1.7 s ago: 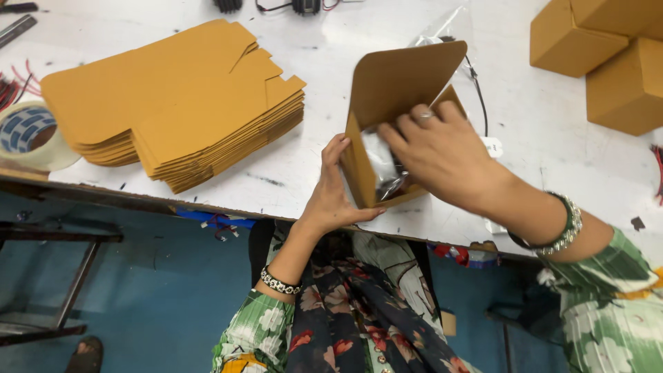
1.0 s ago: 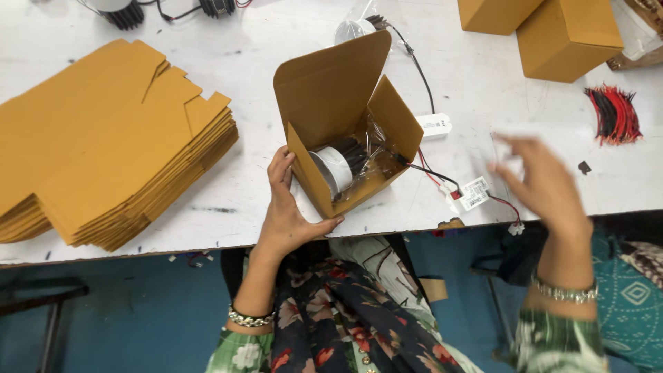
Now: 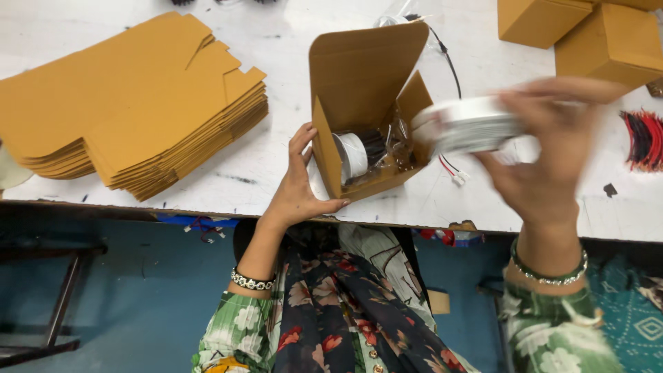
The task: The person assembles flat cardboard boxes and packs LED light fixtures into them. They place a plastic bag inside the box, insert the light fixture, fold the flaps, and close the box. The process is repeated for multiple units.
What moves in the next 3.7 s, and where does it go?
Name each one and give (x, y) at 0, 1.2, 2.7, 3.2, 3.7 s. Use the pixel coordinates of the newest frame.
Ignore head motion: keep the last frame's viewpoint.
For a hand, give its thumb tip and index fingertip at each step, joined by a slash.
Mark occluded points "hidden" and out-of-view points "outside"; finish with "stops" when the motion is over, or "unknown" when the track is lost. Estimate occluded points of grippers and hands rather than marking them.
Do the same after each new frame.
brown cardboard box: (368, 126) (372, 132) (360, 159) stops
left hand: (346, 203)/(311, 128) (364, 226)/(329, 151) (301, 162)/(319, 149) (342, 213)/(326, 162) (339, 198)/(341, 169)
right hand: (462, 146)/(497, 99) (447, 89)/(433, 81) (412, 162)/(386, 132) (381, 199)/(378, 149) (386, 186)/(381, 157)

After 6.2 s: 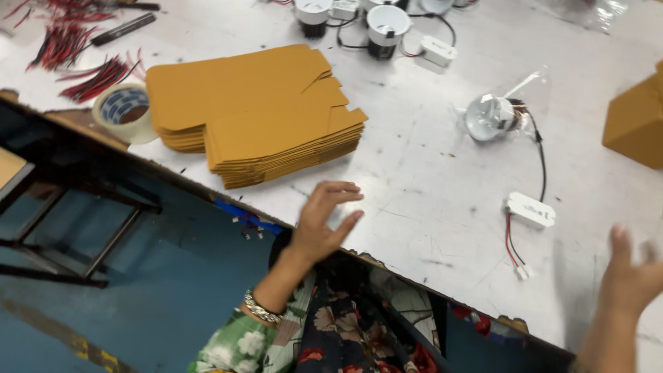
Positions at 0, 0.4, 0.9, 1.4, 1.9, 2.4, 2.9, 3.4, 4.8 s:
brown cardboard box: (254, 100) (254, 100) (265, 93) (250, 71) (172, 21) (495, 236) (458, 271) (421, 292) (393, 289)
left hand: (363, 210)/(360, 195) (272, 161)/(253, 128) (290, 151)/(273, 108) (248, 70)/(244, 49) (71, 13)/(89, 22) (380, 230)/(393, 217) (405, 244)/(397, 200) (364, 279)/(355, 251) (415, 322)/(412, 254)
right hand: (609, 247)/(648, 244) (551, 257)/(556, 254) (476, 245)/(473, 237) (468, 247)/(466, 239) (464, 246)/(462, 237) (535, 261)/(538, 246) (508, 289)/(507, 272) (463, 284)/(474, 253) (440, 268)/(415, 239)

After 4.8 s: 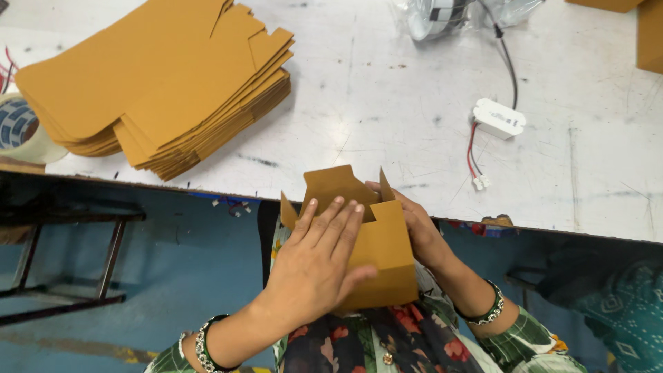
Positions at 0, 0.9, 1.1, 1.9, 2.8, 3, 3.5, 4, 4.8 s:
brown cardboard box: (352, 243) (363, 245) (362, 247) (358, 254) (371, 266) (368, 264) (369, 274) (367, 277) (391, 130)
left hand: (377, 271)/(357, 204) (314, 268)/(317, 220) (305, 243)/(293, 193) (356, 307)/(337, 246) (343, 265)/(350, 257) (359, 272)/(352, 230) (361, 272)/(353, 229) (339, 338)/(346, 232) (339, 224)/(271, 141)
right hand: (397, 209)/(370, 185) (403, 238)/(389, 190) (403, 246)/(389, 193) (398, 267)/(403, 222) (411, 265)/(423, 242) (402, 268)/(397, 235) (383, 272)/(366, 222) (376, 266)/(360, 220) (515, 173)/(487, 125)

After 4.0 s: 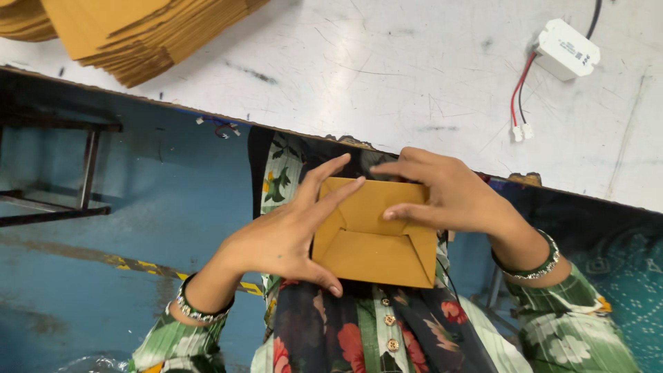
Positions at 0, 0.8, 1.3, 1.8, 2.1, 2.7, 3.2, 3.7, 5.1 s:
brown cardboard box: (375, 230) (427, 55) (380, 51) (353, 14) (354, 9) (370, 5) (364, 4) (377, 6) (370, 1)
bagged LED light fixture: outside outside outside outside outside (370, 27) (367, 65) stops
white LED driver with wires: (566, 50) (566, 50) (566, 50) (566, 50) (574, 58) hidden hidden (520, 85) (350, 5)
left hand: (339, 291)/(358, 179) (352, 168)/(275, 51) (381, 175)/(282, 66) (349, 123)/(266, 21) (351, 119)/(271, 17) (364, 125)/(292, 17) (366, 123)/(292, 16) (367, 124)/(297, 16) (366, 122)/(297, 12)
right hand: (387, 219)/(373, 166) (588, 128)/(557, 60) (462, 87)/(477, 46) outside outside (394, 83)/outside (441, 71)/outside (501, 92)/(528, 79) (403, 32)/(402, 22)

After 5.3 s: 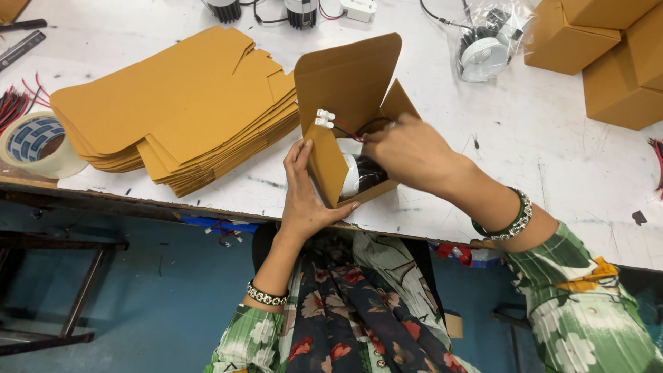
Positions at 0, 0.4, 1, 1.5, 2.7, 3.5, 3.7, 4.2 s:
brown cardboard box: (352, 130) (353, 130) (346, 129) (342, 128) (344, 129) (333, 138) (330, 137) (345, 158)
left hand: (359, 207)/(309, 140) (358, 207)/(310, 142) (306, 172)/(271, 114) (367, 129)/(373, 113) (372, 176)/(366, 173) (227, 160)/(235, 151) (294, 135)/(277, 95) (300, 137)/(311, 136)
right hand: (384, 158)/(376, 154) (395, 146)/(383, 128) (432, 119)/(414, 102) (396, 121)/(375, 104) (391, 130)/(373, 111) (342, 141)/(338, 119) (342, 139)/(336, 117) (368, 133)/(361, 130)

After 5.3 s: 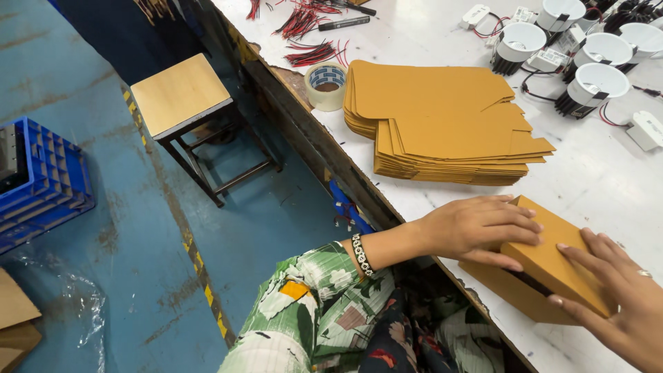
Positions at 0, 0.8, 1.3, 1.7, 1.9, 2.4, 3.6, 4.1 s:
brown cardboard box: (539, 259) (537, 248) (518, 253) (507, 244) (515, 240) outside hidden hidden
left hand: (513, 269)/(534, 240) (503, 294)/(496, 265) (473, 282)/(468, 273) (463, 266)/(467, 268) (469, 245)/(465, 239) (493, 245)/(483, 220) (476, 164)/(472, 125) (461, 157)/(459, 126)
right hand: (554, 300)/(565, 245) (521, 295)/(531, 275) (501, 289)/(505, 277) (510, 301)/(531, 265) (526, 308)/(562, 238) outside (621, 364)/(634, 356) (610, 367)/(619, 358)

